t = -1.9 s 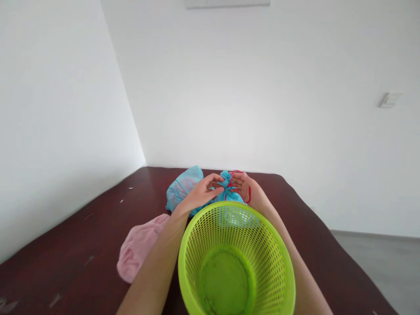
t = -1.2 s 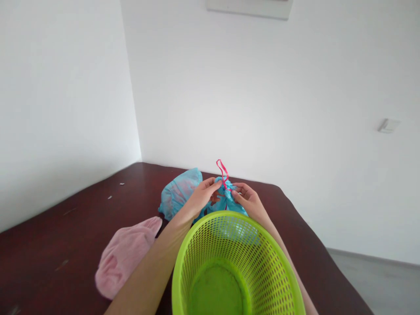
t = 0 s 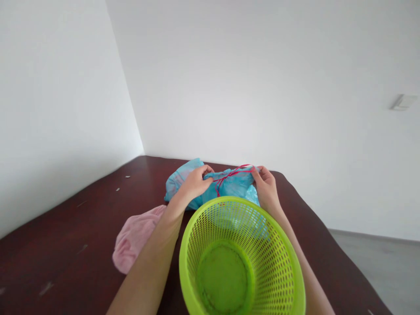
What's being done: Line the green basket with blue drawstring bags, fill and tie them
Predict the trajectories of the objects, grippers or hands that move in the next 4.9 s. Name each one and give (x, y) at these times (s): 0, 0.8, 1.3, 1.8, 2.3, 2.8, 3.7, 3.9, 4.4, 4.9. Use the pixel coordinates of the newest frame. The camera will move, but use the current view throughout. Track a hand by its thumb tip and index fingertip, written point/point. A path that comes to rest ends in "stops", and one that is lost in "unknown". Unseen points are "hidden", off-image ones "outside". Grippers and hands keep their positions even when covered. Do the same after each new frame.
blue drawstring bag: (235, 187) (236, 185) (231, 187) (220, 184) (235, 185) (240, 185) (228, 185) (230, 183) (250, 177) (247, 185)
left hand: (214, 178)/(213, 176) (192, 168)/(193, 164) (193, 157)/(199, 159) (204, 155)/(216, 163) (206, 161)/(205, 168) (200, 159)/(200, 162) (215, 163)/(215, 169) (216, 164)/(215, 168) (213, 161)/(210, 166) (218, 165)/(213, 172)
right hand: (251, 167)/(252, 175) (285, 167)/(286, 174) (268, 168)/(274, 178) (238, 192)/(239, 189) (268, 170)/(269, 182) (285, 169)/(287, 178) (241, 189)/(233, 189) (242, 186)/(239, 182) (251, 180)/(262, 177) (261, 202)/(265, 192)

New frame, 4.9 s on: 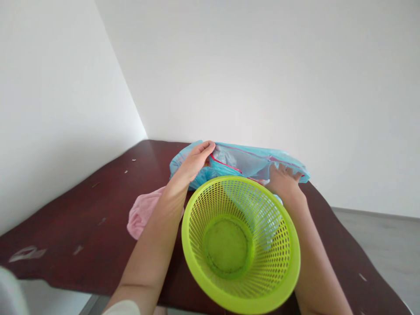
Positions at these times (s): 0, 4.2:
blue drawstring bag: (249, 164) (175, 132)
left hand: (217, 144)/(214, 152) (183, 130)/(144, 84)
right hand: (264, 182)/(268, 172) (307, 160)/(294, 145)

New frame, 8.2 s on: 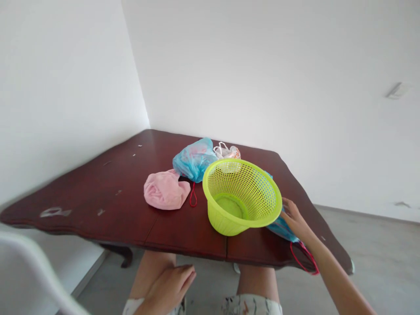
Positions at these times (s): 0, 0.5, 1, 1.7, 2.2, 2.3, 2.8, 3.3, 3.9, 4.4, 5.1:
blue drawstring bag: (282, 224) (291, 197) (291, 195) (338, 258) stops
blue drawstring bag: (195, 160) (195, 160) (195, 160) (187, 142) (194, 128) (204, 120) (274, 120) (270, 140) (276, 146) (279, 147) (292, 152)
left hand: (196, 275)/(196, 284) (192, 279)/(185, 298) (202, 175)/(204, 170) (174, 104)/(177, 114) (193, 72)/(196, 85) (202, 62)/(204, 76) (295, 68)/(289, 85) (279, 140)/(271, 151) (272, 151)/(268, 140) (265, 153)/(266, 159) (290, 133)/(272, 145)
right hand: (276, 209)/(277, 198) (261, 216)/(260, 203) (264, 216)/(263, 202) (264, 213)/(262, 204) (298, 201)/(293, 195) (322, 187)/(310, 184) (283, 135)/(283, 114) (272, 159)/(287, 153) (280, 157)/(286, 146) (293, 154)/(305, 146) (290, 153)/(291, 166)

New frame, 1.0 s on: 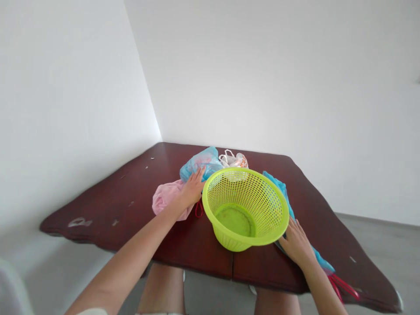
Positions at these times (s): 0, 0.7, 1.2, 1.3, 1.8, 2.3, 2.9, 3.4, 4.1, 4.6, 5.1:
blue drawstring bag: (289, 213) (345, 299) stops
blue drawstring bag: (202, 164) (191, 154) (195, 141) (202, 133) (258, 133) (263, 151) (271, 157) (274, 157) (286, 163) (268, 160) (268, 157)
left hand: (207, 185)/(210, 180) (177, 120)/(181, 128) (190, 90)/(194, 101) (197, 80)/(200, 92) (278, 78)/(276, 94) (273, 150)/(268, 161) (269, 161)/(264, 150) (262, 163)/(264, 169) (282, 143)/(268, 156) (244, 122)/(242, 137) (226, 107)/(229, 126)
right hand: (276, 230)/(275, 213) (277, 227)/(274, 216) (312, 215)/(306, 207) (337, 199)/(323, 195) (274, 146)/(279, 121) (269, 170)/(286, 163) (279, 168)/(287, 155) (292, 164)/(307, 154) (287, 163)/(292, 177) (303, 153)/(297, 175) (313, 155)/(303, 165)

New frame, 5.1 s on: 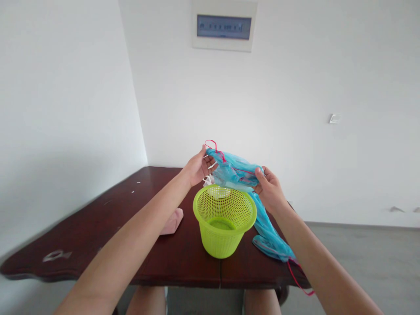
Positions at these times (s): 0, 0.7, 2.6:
blue drawstring bag: (235, 171) (238, 177) (223, 191)
white plastic bag with orange contents: hidden (243, 181) (226, 188)
left hand: (209, 142)/(211, 153) (222, 162)/(222, 165) (189, 144)/(188, 154)

